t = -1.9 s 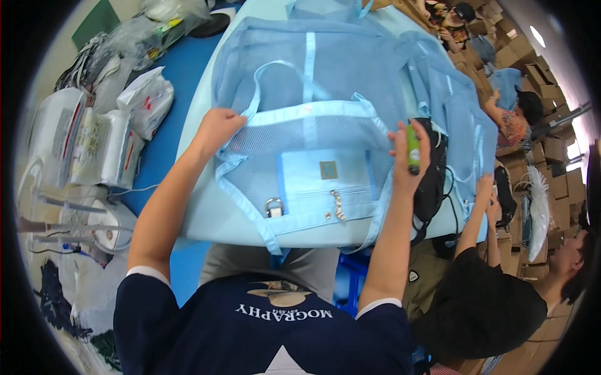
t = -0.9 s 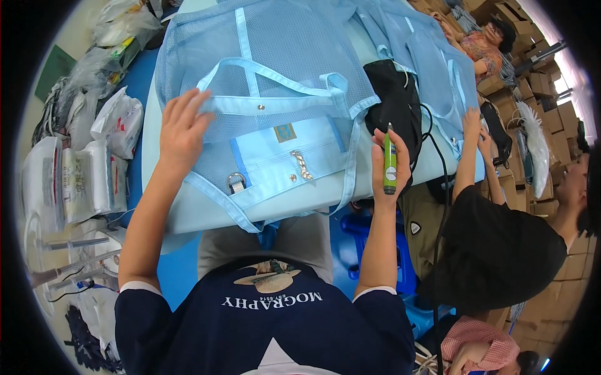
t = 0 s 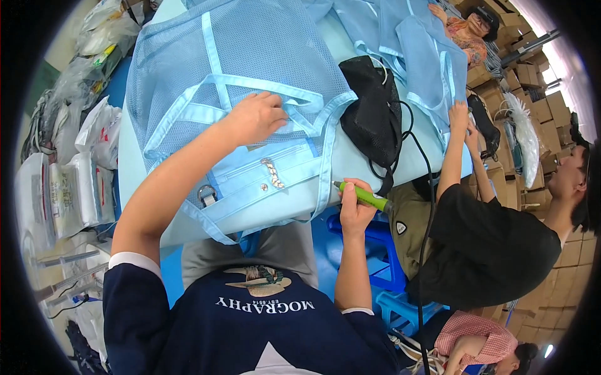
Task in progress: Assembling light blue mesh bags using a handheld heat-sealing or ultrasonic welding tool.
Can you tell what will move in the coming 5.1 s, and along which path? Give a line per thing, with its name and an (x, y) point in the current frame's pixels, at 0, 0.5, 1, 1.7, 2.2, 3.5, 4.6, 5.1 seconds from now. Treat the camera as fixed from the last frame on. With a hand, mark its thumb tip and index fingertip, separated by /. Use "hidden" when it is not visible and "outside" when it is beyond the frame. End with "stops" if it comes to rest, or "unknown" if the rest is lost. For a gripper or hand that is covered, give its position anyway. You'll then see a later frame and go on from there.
green handheld heat-sealing pen: (364, 196) (359, 187) (362, 184) (362, 181) (360, 180) (357, 180) (353, 179) (355, 175)
left hand: (281, 130)/(286, 121) (322, 184)/(317, 153) (326, 188)/(315, 145) (326, 188)/(316, 144) (325, 187)/(317, 145) (324, 192)/(317, 145) stops
right hand: (348, 184)/(348, 178) (340, 178)/(342, 173) (339, 177)/(341, 174) (338, 176)/(340, 172) (337, 175)/(339, 170) (332, 178)/(334, 171) (329, 175)/(331, 171) (333, 170)/(334, 170)

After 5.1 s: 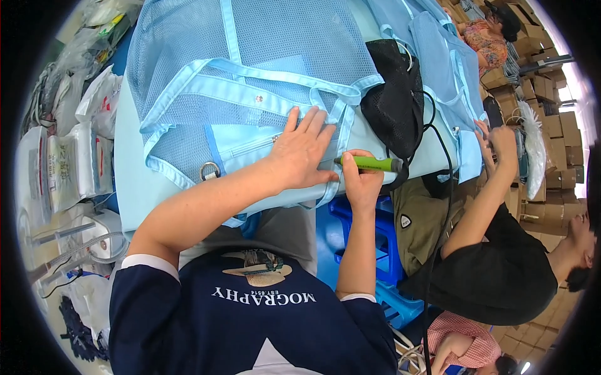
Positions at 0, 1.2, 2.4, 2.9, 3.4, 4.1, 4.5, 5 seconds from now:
green handheld heat-sealing pen: (370, 163) (371, 161) (374, 168) (366, 172) (362, 172) (368, 169) (367, 163) (375, 173)

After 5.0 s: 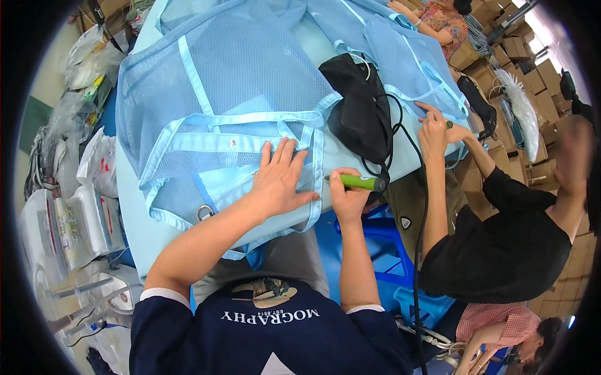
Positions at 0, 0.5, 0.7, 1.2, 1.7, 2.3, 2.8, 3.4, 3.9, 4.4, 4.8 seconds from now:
light blue mesh tote bag: (225, 120) (226, 119) (226, 118) (226, 117) (227, 120) (227, 122) (225, 122) (220, 142) (207, 146) (193, 151) (197, 141)
green handheld heat-sealing pen: (357, 182) (352, 177) (353, 176) (354, 174) (353, 175) (346, 180) (363, 192) (322, 230) (337, 219) (251, 230) (242, 215)
right hand: (332, 173)/(334, 172) (330, 172)/(332, 169) (329, 172)/(332, 170) (329, 173)/(332, 170) (329, 172)/(331, 172) (320, 178)/(321, 174) (343, 181)/(350, 168) (320, 216)/(311, 210) (328, 205)/(323, 189) (231, 236)/(226, 219) (221, 222)/(221, 216)

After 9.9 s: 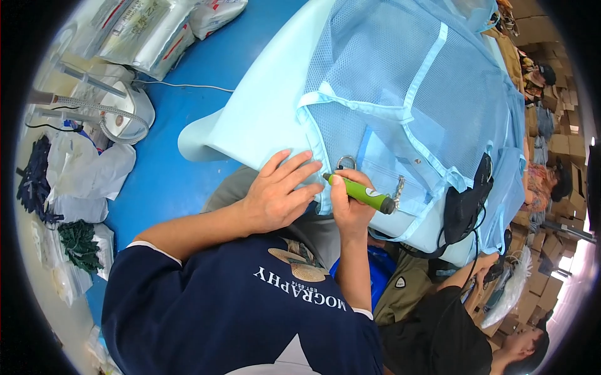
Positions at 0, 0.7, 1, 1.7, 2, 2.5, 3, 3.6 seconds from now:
light blue mesh tote bag: (404, 114) (403, 115) (403, 115) (403, 114) (403, 115) (401, 114) (409, 124) (410, 126)

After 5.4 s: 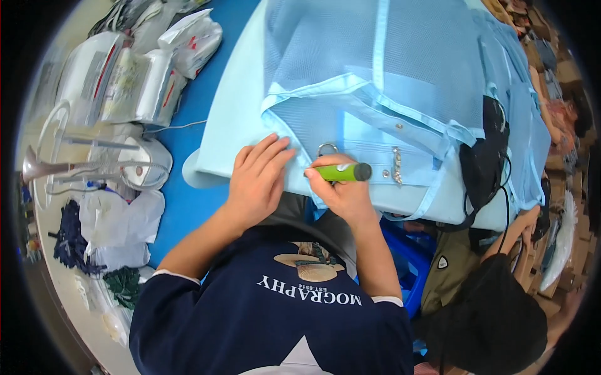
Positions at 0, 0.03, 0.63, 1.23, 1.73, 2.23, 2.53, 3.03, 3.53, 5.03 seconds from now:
light blue mesh tote bag: (373, 94) (374, 94) (402, 98) (392, 93) (382, 93) (386, 86) (391, 47) (375, 40) (369, 37) (365, 38)
green handheld heat-sealing pen: (339, 172) (339, 171) (368, 200) (409, 222) (417, 228) (437, 221) (499, 146) (362, 86) (378, 97) (358, 86)
left hand: (279, 172)/(292, 152) (280, 172)/(293, 153) (291, 188)/(306, 169) (306, 184)/(312, 178) (327, 179)/(334, 170) (324, 172)/(337, 166) (342, 50)/(341, 53) (337, 46)/(335, 52) (307, 119)/(316, 96) (306, 125)/(314, 101)
right hand: (308, 173)/(316, 165) (308, 173)/(315, 165) (349, 178)/(364, 167) (411, 215)/(414, 203) (405, 212)/(418, 201) (431, 202)/(441, 197) (497, 121)/(507, 119) (349, 77)/(352, 58) (354, 93)/(353, 71) (331, 82)/(333, 79)

